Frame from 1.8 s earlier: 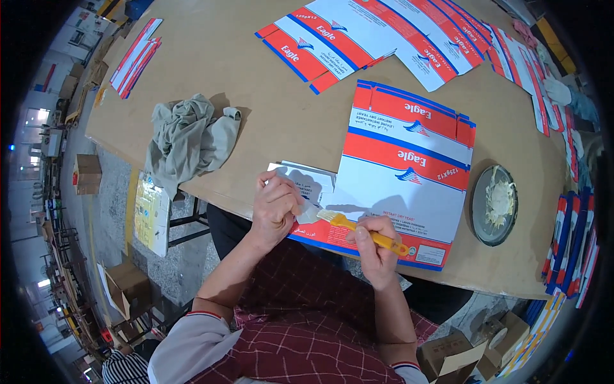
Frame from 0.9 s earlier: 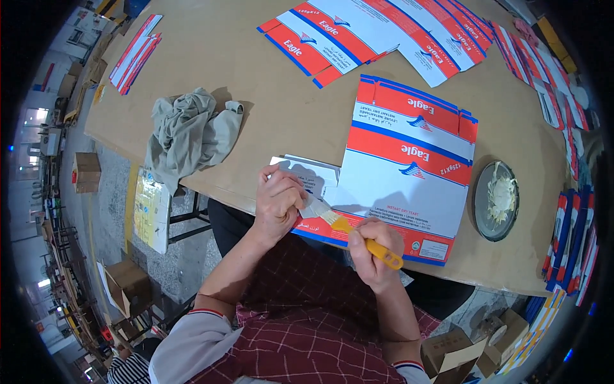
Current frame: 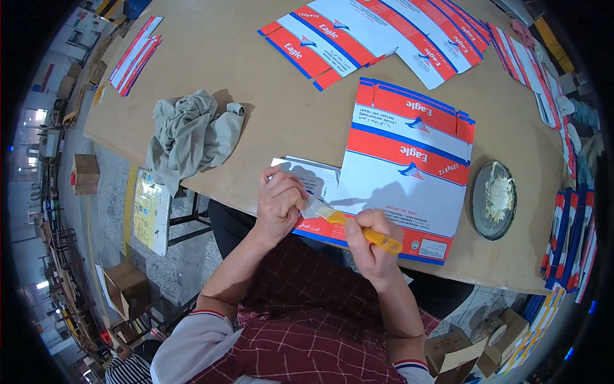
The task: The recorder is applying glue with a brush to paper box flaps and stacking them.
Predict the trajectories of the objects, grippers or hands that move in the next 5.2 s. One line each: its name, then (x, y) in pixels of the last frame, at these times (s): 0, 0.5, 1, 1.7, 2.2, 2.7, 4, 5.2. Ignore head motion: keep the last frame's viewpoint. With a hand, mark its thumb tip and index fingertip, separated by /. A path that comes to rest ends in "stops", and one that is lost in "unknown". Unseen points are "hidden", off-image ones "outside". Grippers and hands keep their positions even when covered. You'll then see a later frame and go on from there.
yellow glue brush: (357, 228) (369, 214) (374, 210) (370, 215) (367, 216) (363, 216) (363, 221) (430, 210)
flat red, white and blue Eagle carton: (401, 174) (402, 173) (401, 174) (401, 174) (401, 174) (400, 174) (401, 175) (373, 21)
left hand: (300, 194)/(296, 207) (297, 195)/(294, 207) (295, 196)/(293, 207) (296, 196)/(293, 207) (296, 196)/(293, 206) (294, 196)/(293, 206) (290, 196)/(293, 206) (337, 81)/(319, 46)
right hand: (346, 223)/(357, 229) (371, 205)/(368, 217) (377, 200)/(372, 213) (365, 214)/(366, 214) (362, 217)/(361, 219) (358, 217)/(362, 214) (353, 222)/(360, 220) (413, 218)/(425, 198)

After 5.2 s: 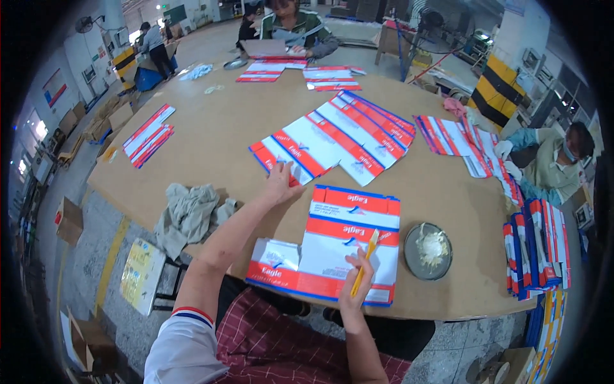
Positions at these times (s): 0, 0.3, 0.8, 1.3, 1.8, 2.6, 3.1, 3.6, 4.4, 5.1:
yellow glue brush: (365, 262) (373, 257) (379, 254) (377, 257) (430, 299) (440, 283) (428, 282) (427, 281) (426, 296) (426, 296)
left hand: (301, 188)/(289, 162) (332, 173)/(330, 149) (340, 161)/(338, 153) (300, 283)/(301, 257) (281, 291)/(283, 270) stops
right hand: (353, 269)/(360, 254) (354, 274)/(361, 261) (353, 274)/(362, 261) (357, 261)/(366, 247) (414, 300)/(421, 292) (434, 287)/(436, 282) (422, 282)/(427, 279) (419, 284)/(422, 288) (447, 263)/(451, 263) (456, 263)/(458, 262)

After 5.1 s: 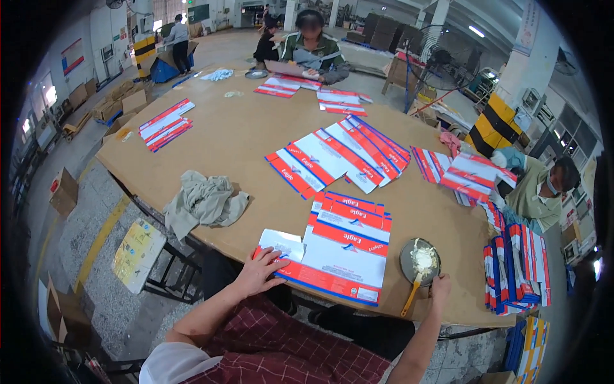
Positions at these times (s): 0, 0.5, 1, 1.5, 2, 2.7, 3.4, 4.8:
flat red, white and blue Eagle carton: (321, 158) (321, 158) (321, 158) (320, 161) (318, 162) (332, 160) (355, 84) (327, 149)
bunch of flat Eagle cartons: (336, 154) (336, 154) (336, 154) (336, 154) (325, 161) (332, 160) (358, 88) (322, 151)
flat red, white and blue Eagle carton: (345, 252) (345, 252) (339, 240) (331, 237) stops
left hand: (283, 282)/(287, 262) (284, 281)/(286, 261) (282, 277)/(283, 257) (283, 278)/(283, 260) (282, 284)/(282, 265) (276, 287)/(278, 266) (283, 274)/(282, 257) (271, 220)/(273, 213)
right hand: (437, 277)/(440, 277) (379, 271)/(389, 264) (368, 268)/(379, 258) (354, 185)/(364, 170) (359, 177)/(368, 174) (373, 175)/(378, 175) (379, 135)/(387, 129) (284, 176)/(291, 174)

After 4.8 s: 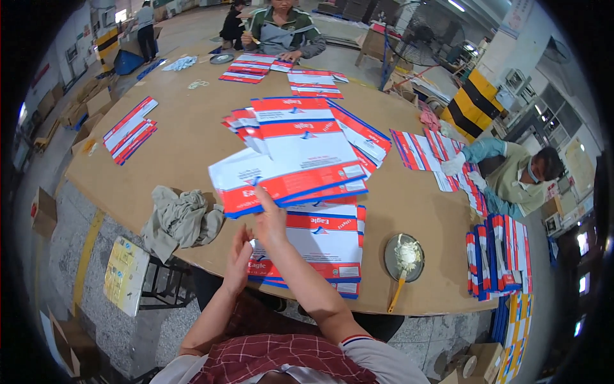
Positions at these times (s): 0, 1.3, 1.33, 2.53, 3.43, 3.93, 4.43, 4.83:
flat red, white and blue Eagle carton: (302, 149) (222, 166) (222, 167) (225, 164) (226, 168) stops
bunch of flat Eagle cartons: (297, 154) (216, 166) stops
bunch of flat Eagle cartons: (360, 139) (327, 144) (327, 144) (323, 136) (321, 135) (322, 129) (315, 130) (311, 132)
left hand: (250, 240)/(252, 228) (166, 192)/(168, 188) (166, 192)/(169, 188) (170, 198)/(172, 195) stops
right hand: (259, 190)/(266, 183) (337, 157)/(335, 159) (336, 157)/(335, 158) (346, 145)/(346, 144) (329, 146)/(327, 143) (330, 144)/(328, 145) (331, 154)/(348, 145) (320, 149)/(326, 149)

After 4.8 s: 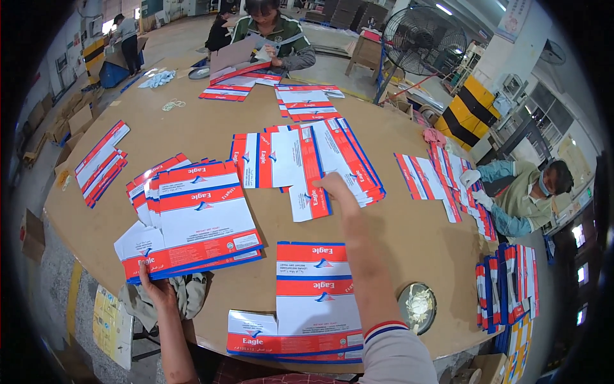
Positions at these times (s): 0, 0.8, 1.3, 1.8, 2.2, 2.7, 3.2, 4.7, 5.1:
flat red, white and blue Eagle carton: (201, 216) (202, 216) (204, 214) (202, 218) (172, 185) (318, 168) (311, 191) (334, 284) (323, 315)
bunch of flat Eagle cartons: (196, 217) (196, 217) (195, 217) (191, 223) (161, 193) (310, 176) (300, 199) (295, 215) (295, 215)
bunch of flat Eagle cartons: (305, 163) (322, 157) (316, 156) (323, 177) (303, 189) (303, 221) (281, 259) stops
left hand: (140, 264)/(142, 255) (139, 266)/(141, 256) (143, 264)/(144, 253) (145, 254)/(147, 247) (100, 243)/(105, 234) (235, 178)/(244, 176) (250, 191)/(255, 192) (262, 325)/(274, 308) (265, 357)/(265, 341)
right hand: (316, 183)/(323, 182) (354, 186)/(357, 188) (340, 186)/(339, 186) (333, 204)/(331, 200) (262, 208)/(270, 215) (248, 223)/(245, 216) (323, 230)/(318, 204) (373, 352)/(379, 349) (319, 359)/(320, 341)

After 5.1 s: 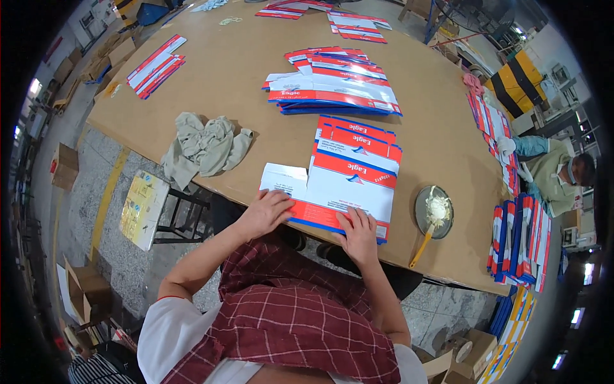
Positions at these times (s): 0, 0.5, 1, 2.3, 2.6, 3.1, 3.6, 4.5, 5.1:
yellow glue brush: (422, 246) (422, 246) (422, 246) (372, 203) (342, 186) (335, 188) (342, 177) (339, 177) (344, 174)
left hand: (287, 219)/(291, 202) (296, 187)/(296, 172) (282, 190)/(292, 176) (283, 198)/(293, 188) (287, 199)/(295, 190) (289, 199)/(295, 190) (287, 203)/(294, 194) stops
right hand: (337, 235)/(342, 213) (335, 227)/(345, 207) (351, 226)/(360, 212) (384, 210)/(377, 202) (348, 184)/(337, 186) (336, 187)/(327, 187) (350, 175)/(340, 177) (341, 174)/(333, 179) (352, 175)/(345, 177)

